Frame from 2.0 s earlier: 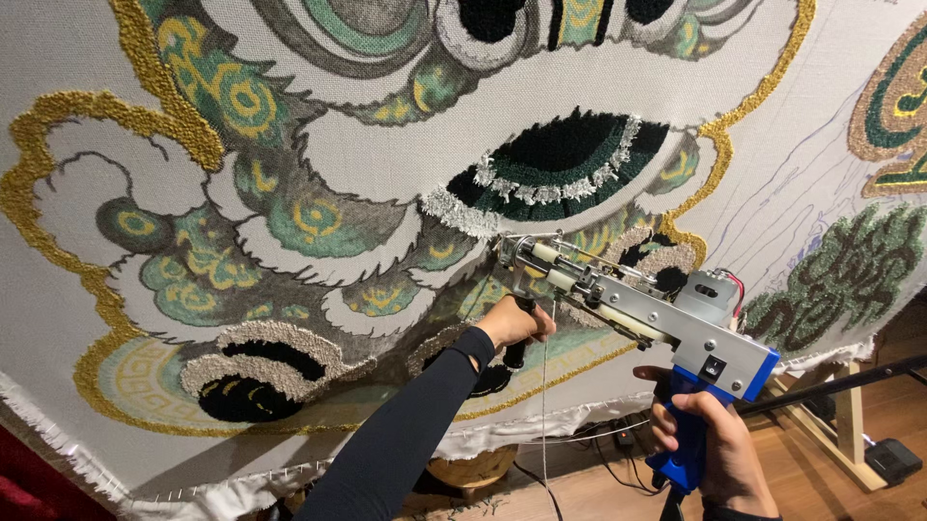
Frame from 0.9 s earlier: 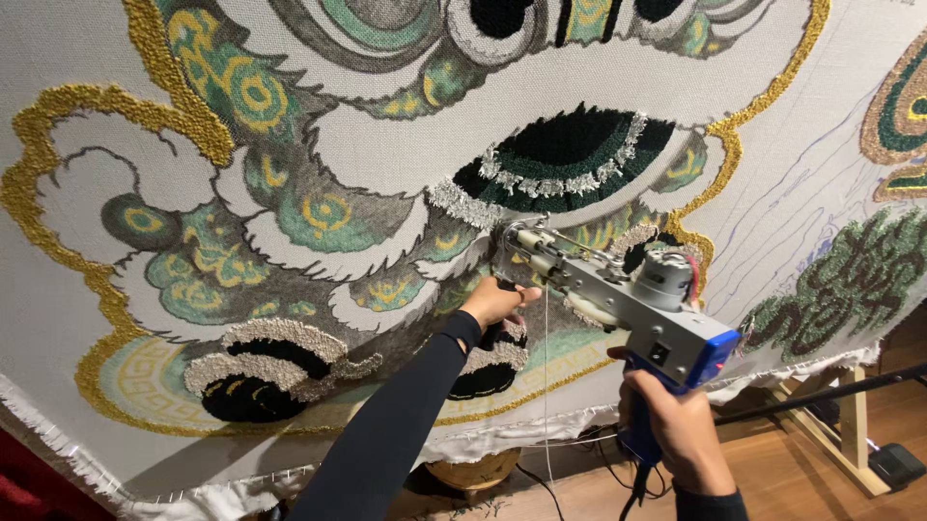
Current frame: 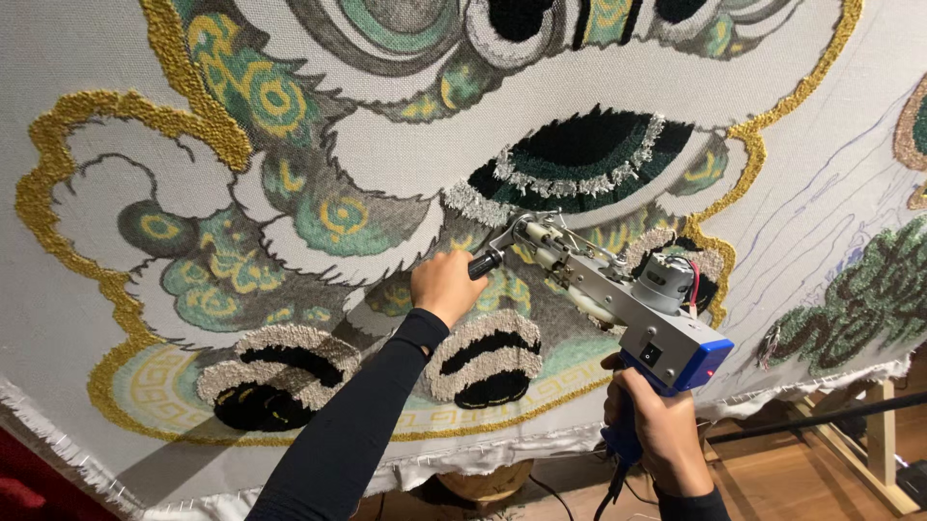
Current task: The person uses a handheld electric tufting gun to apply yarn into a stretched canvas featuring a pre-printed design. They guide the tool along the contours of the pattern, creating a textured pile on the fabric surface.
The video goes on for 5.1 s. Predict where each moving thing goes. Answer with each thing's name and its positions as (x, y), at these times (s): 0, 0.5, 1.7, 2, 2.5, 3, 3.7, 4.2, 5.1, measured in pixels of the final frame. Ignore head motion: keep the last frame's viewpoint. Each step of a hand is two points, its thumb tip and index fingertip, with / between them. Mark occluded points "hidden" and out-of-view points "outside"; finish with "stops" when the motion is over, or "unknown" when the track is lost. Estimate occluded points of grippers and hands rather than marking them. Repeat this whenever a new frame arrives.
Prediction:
blue and silver electric tufting gun: (637, 310) (642, 312) (692, 325) (718, 338) (704, 328) (688, 318) (689, 316) (664, 311) (637, 307)
left hand: (481, 278)/(470, 279) (484, 275)/(472, 277) (579, 300)/(577, 295) (586, 316)/(591, 320) (574, 316)/(579, 324) (565, 314)/(573, 315) (570, 313)/(573, 318) (550, 304)/(546, 304) (504, 280)/(488, 282)
right hand: (623, 369)/(612, 370) (624, 370)/(613, 368) (700, 399)/(665, 372) (733, 414)/(689, 386) (720, 401)/(678, 377) (704, 387)/(666, 370) (705, 391)/(673, 376) (670, 377)/(643, 357) (624, 365)/(623, 368)

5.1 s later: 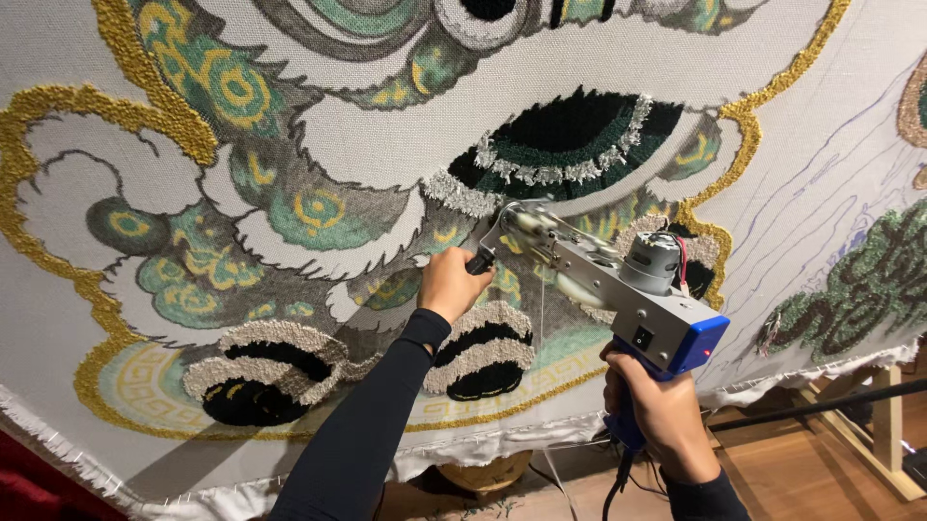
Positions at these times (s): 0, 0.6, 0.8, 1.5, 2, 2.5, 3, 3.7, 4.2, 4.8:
blue and silver electric tufting gun: (629, 297) (640, 295) (642, 295) (657, 302) (716, 326) (695, 336) (684, 330) (628, 312) (626, 310) (633, 305)
left hand: (494, 271)/(478, 273) (496, 268)/(484, 269) (497, 268)/(482, 271) (538, 279)/(524, 275) (588, 301)/(589, 307) (574, 314)/(574, 318) (566, 317)/(564, 315) (509, 303)/(486, 301) (481, 282)/(470, 282) (483, 279)/(474, 275)
right hand: (614, 356)/(613, 360) (624, 356)/(617, 358) (625, 357)/(616, 359) (648, 370)/(639, 373) (726, 411)/(678, 382) (703, 419)/(662, 394) (690, 409)/(650, 385) (626, 379)/(615, 367) (614, 374)/(606, 372) (622, 365)/(614, 364)

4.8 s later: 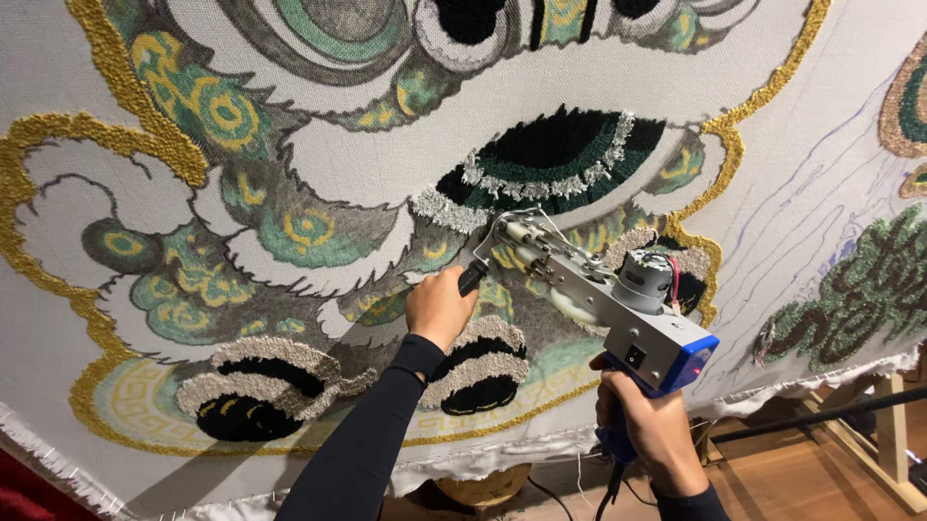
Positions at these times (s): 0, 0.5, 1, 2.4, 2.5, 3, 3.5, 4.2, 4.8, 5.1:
blue and silver electric tufting gun: (621, 313) (626, 313) (661, 309) (703, 330) (696, 328) (680, 325) (664, 317) (625, 313) stops
left hand: (475, 288)/(466, 284) (478, 289)/(467, 286) (547, 295)/(538, 275) (572, 319)/(581, 322) (567, 325)/(574, 330) (558, 331)/(560, 330) (553, 317)/(549, 320) (480, 288)/(470, 283) (476, 278)/(468, 269) (477, 277)/(468, 270)
right hand: (611, 373)/(603, 372) (614, 373)/(603, 370) (662, 380)/(645, 375) (720, 412)/(674, 384) (713, 409)/(668, 384) (695, 406)/(652, 382) (672, 392)/(640, 369) (614, 376)/(600, 370) stops

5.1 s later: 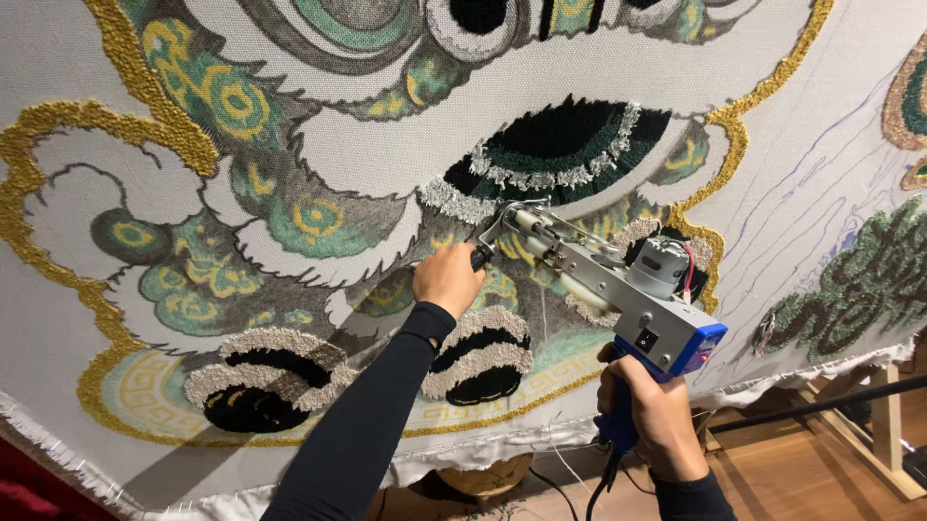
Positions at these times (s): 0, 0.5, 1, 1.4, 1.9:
blue and silver electric tufting gun: (633, 298) (637, 299) (683, 306) (729, 326) (696, 329)
left hand: (480, 269)/(472, 262) (491, 271)/(480, 269) (567, 287)/(563, 276) (589, 297)/(593, 301) (575, 322)/(579, 326)
right hand: (615, 361)/(605, 358) (622, 362)/(609, 358) (689, 383)/(664, 370) (740, 412)/(689, 374) (710, 407)/(666, 381)

